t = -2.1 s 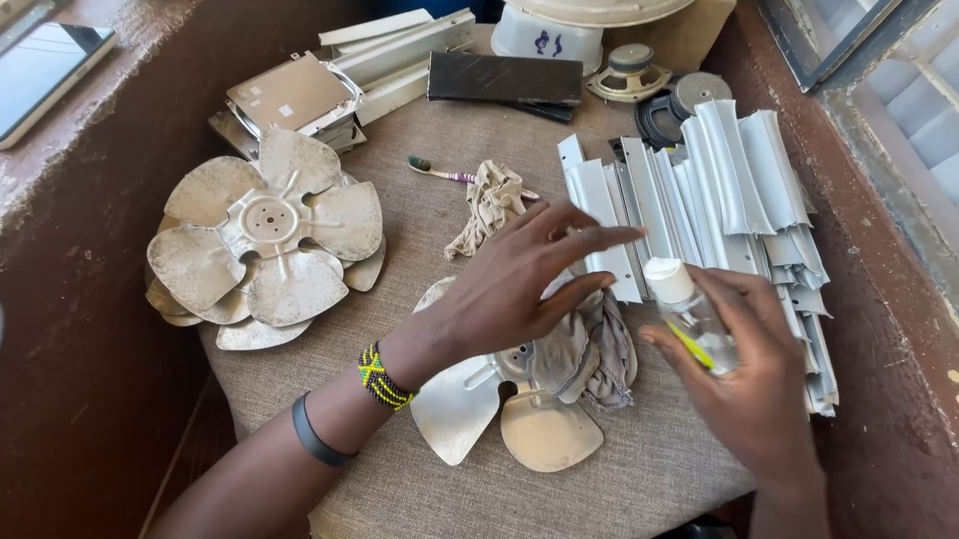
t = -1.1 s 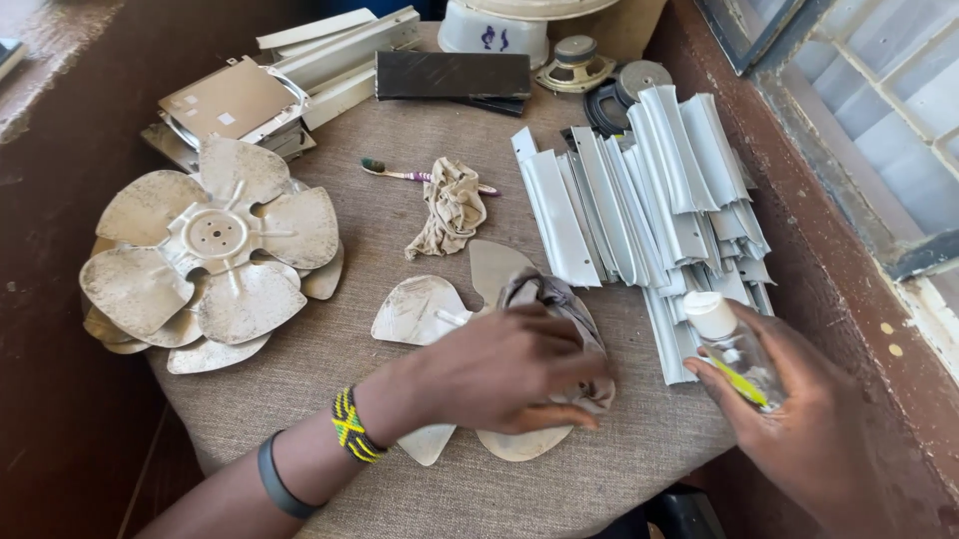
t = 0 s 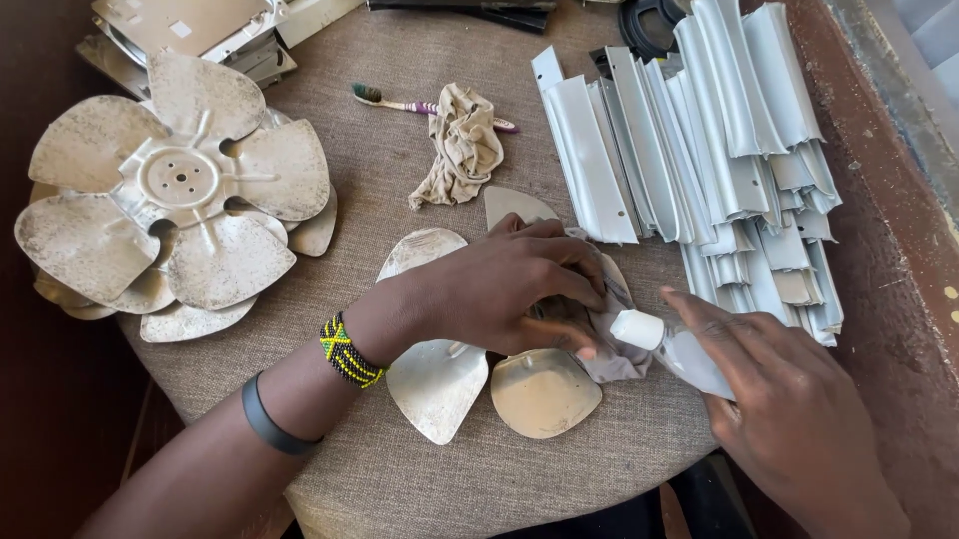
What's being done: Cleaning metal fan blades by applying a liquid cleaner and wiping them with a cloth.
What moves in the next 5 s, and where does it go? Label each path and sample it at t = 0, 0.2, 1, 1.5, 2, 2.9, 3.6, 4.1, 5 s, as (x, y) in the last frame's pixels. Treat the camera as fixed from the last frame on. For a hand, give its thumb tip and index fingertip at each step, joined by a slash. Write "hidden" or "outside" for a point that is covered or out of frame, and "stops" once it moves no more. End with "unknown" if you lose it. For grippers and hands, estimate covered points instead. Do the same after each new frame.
clear cleaner bottle with white cap: (689, 356) (690, 354) (682, 340) (685, 332) (684, 330) (682, 329) (689, 330) (695, 329) (740, 344)
grey-lilac cloth: (611, 341) (602, 335) (594, 335) stops
left hand: (591, 362)/(598, 319) (598, 324)/(585, 316) (594, 306)/(591, 304) (594, 302)/(592, 303) (594, 300)/(595, 305) (593, 301)/(596, 304) (593, 302)/(597, 302) (593, 301)/(589, 301) (587, 294)/(582, 292)
right hand: (727, 393)/(674, 291) (729, 391)/(674, 289) (743, 371)/(654, 272) (755, 342)/(653, 260) (753, 341)/(651, 263) (738, 338)/(636, 266) (756, 326)/(644, 263) (689, 331)/(656, 269) (751, 370)/(696, 292)

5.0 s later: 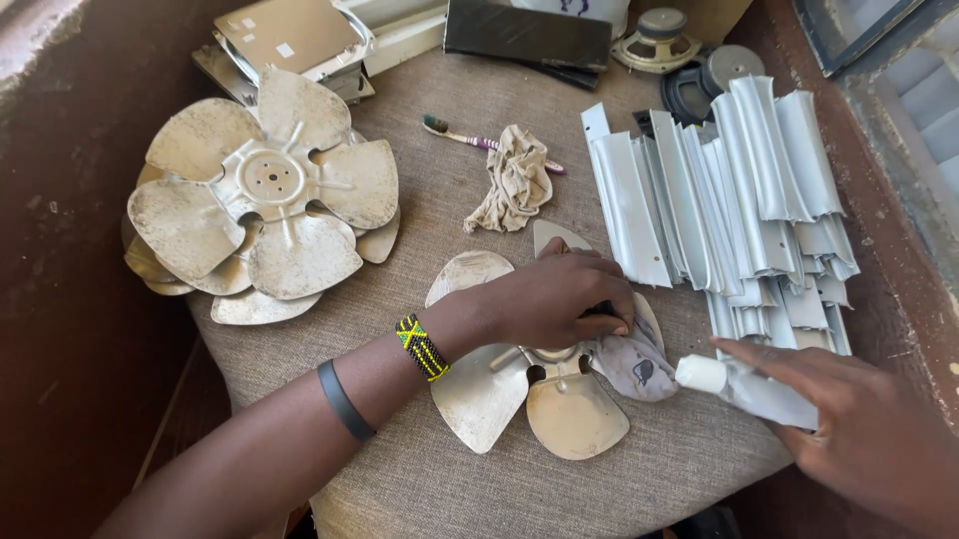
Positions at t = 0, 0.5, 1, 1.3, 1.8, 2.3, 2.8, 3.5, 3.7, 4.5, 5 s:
clear cleaner bottle with white cap: (761, 395) (769, 219) (656, 65) (585, 43) (573, 70) (574, 76) (577, 86) stops
grey-lilac cloth: (632, 362) (634, 364) (634, 363) (636, 362) (638, 362) (637, 366) (651, 365) (665, 365) (674, 370) (655, 362) (632, 390)
left hand: (626, 330)/(620, 328) (623, 334)/(615, 330) (622, 333)/(617, 330) (626, 334)/(616, 328) (626, 334)/(619, 330) (630, 334)/(622, 333) (631, 351)/(640, 320) (651, 326)/(642, 321) (668, 337)/(664, 337) (666, 366)/(669, 365) (665, 376)/(666, 380)
right hand: (769, 422)/(722, 342) (737, 220)/(795, 93) (624, 28)/outside (563, 6)/outside (543, 68)/outside (542, 84)/outside (751, 390)/(738, 386) (674, 417)/(691, 384) (674, 420)/(702, 376) (657, 404)/(665, 363) (673, 405)/(709, 395)

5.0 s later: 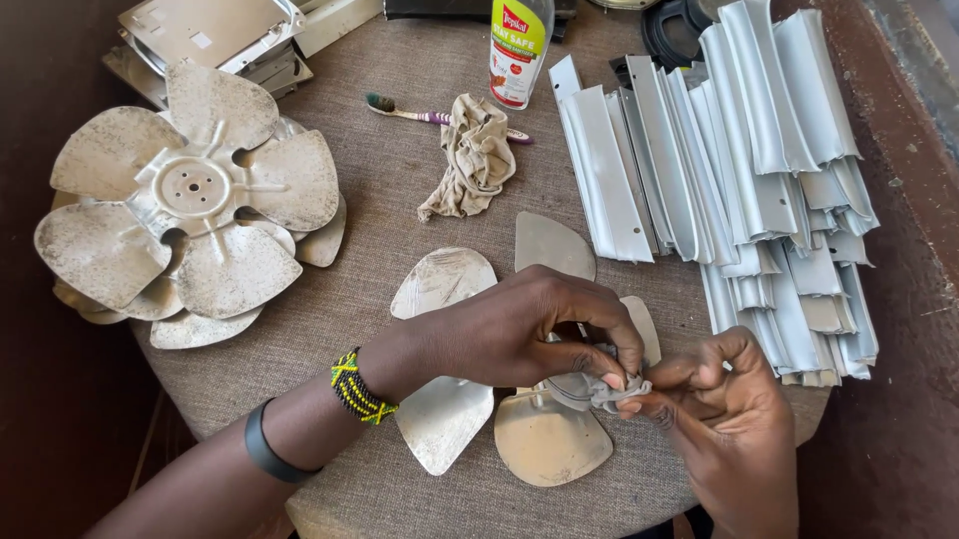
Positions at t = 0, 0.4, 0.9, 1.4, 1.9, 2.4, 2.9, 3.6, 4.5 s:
grey-lilac cloth: (602, 386) (639, 359) (623, 379) (650, 350) (639, 369) (699, 354) (843, 377) (682, 318) (602, 370)
left hand: (625, 377)/(632, 380) (653, 341)/(657, 335) (628, 360)/(647, 350) (619, 323)/(632, 316) (647, 358)/(658, 354) (625, 316)/(629, 305) (580, 403)/(597, 328) (542, 402)/(545, 310) (538, 398)/(538, 318)
right hand: (657, 396)/(696, 383) (666, 381)/(694, 368) (662, 409)/(671, 390) (732, 374)/(737, 361) (654, 391)/(657, 362) (793, 396)/(810, 357) outside (726, 320)/(756, 292) (592, 399)/(575, 353)

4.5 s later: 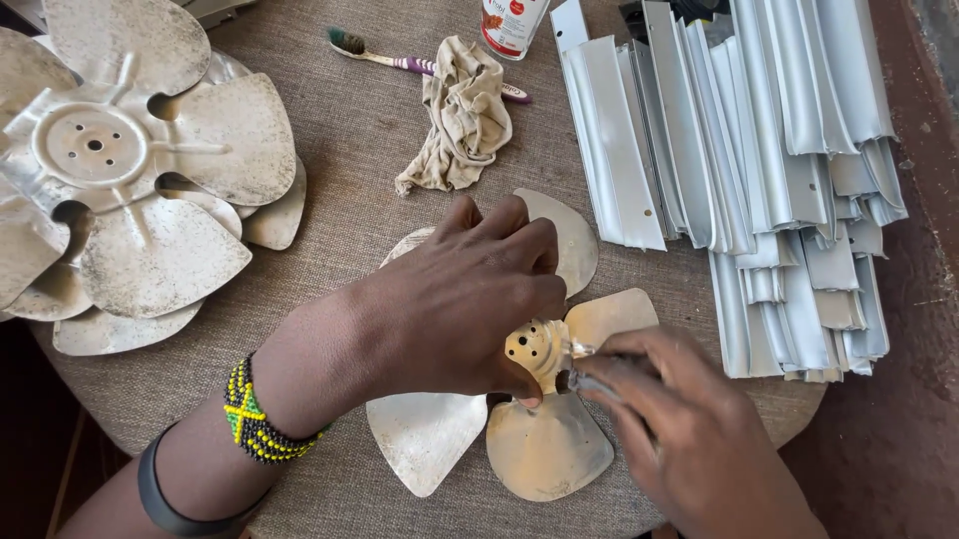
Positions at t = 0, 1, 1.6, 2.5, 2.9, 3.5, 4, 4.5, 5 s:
grey-lilac cloth: (607, 377) (623, 365) (620, 369) (649, 388) (647, 368) (660, 384) (658, 412) (650, 357) (646, 352)
right hand: (594, 408)/(577, 358) (597, 375)/(577, 349) (608, 394)/(582, 361) (644, 415)/(601, 386) (637, 355)/(612, 301) (657, 360)/(634, 324) (635, 410)/(620, 369) (634, 344)/(607, 292) (635, 314)/(623, 280)

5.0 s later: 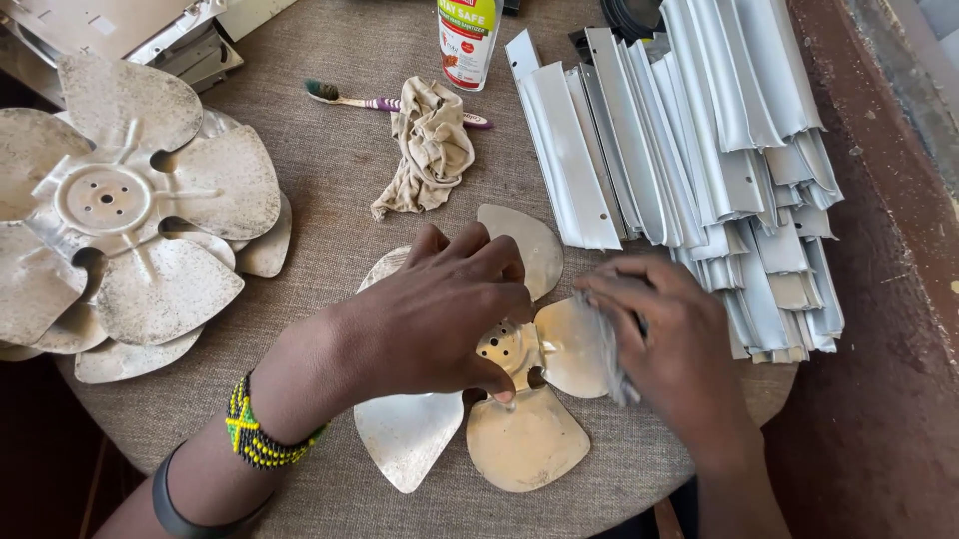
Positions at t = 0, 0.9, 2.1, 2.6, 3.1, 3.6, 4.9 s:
grey-lilac cloth: (614, 344) (618, 418) (514, 440) (514, 442) (548, 428) (534, 424) (506, 408)
left hand: (506, 398)/(515, 329) (504, 397)/(518, 324) (533, 369)/(543, 295) (536, 371)/(542, 296) (533, 368)/(543, 290) (529, 370)/(539, 297) (524, 367)/(560, 279)
right hand: (602, 310)/(587, 280) (596, 454)/(568, 422) (501, 422)/(481, 424) (489, 423)/(487, 433) (524, 442)/(522, 402) (529, 431)/(496, 422) (507, 422)/(482, 415)

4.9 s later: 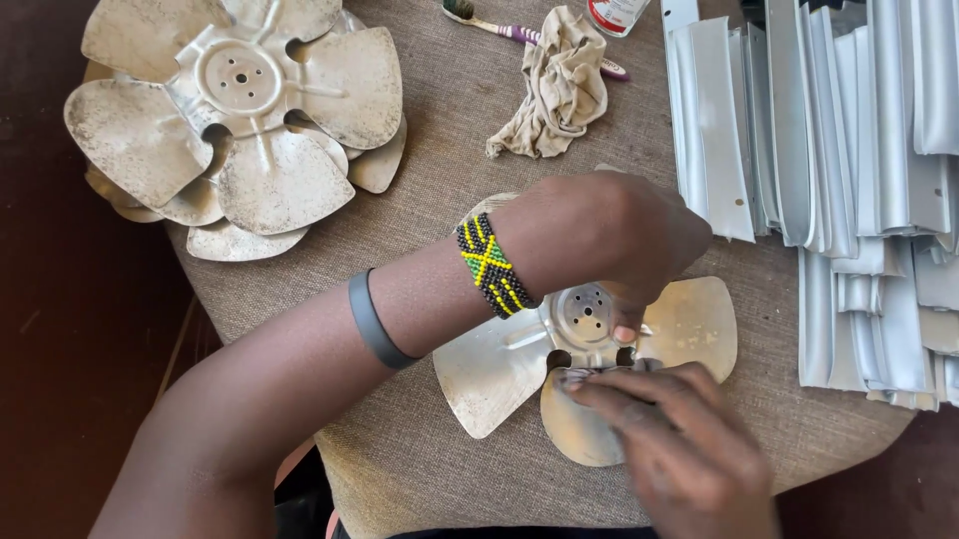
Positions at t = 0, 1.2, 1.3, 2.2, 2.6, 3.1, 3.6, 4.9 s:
grey-lilac cloth: (602, 380) (625, 391) (620, 395) (668, 432) (666, 422) (657, 434) (659, 433) (643, 434)
left hand: (616, 343)/(669, 260) (618, 351)/(658, 264) (614, 343)/(646, 276) (621, 363)/(659, 272) (615, 357)/(663, 272) (610, 360)/(666, 271) (616, 365)/(657, 272) (612, 361)/(654, 276)
right hand: (598, 395)/(577, 381) (656, 387)/(604, 375) (598, 392)/(581, 376) (664, 419)/(645, 379) (653, 411)/(622, 383) (634, 401)/(631, 392) (630, 404)/(633, 402) (608, 460)/(585, 440)

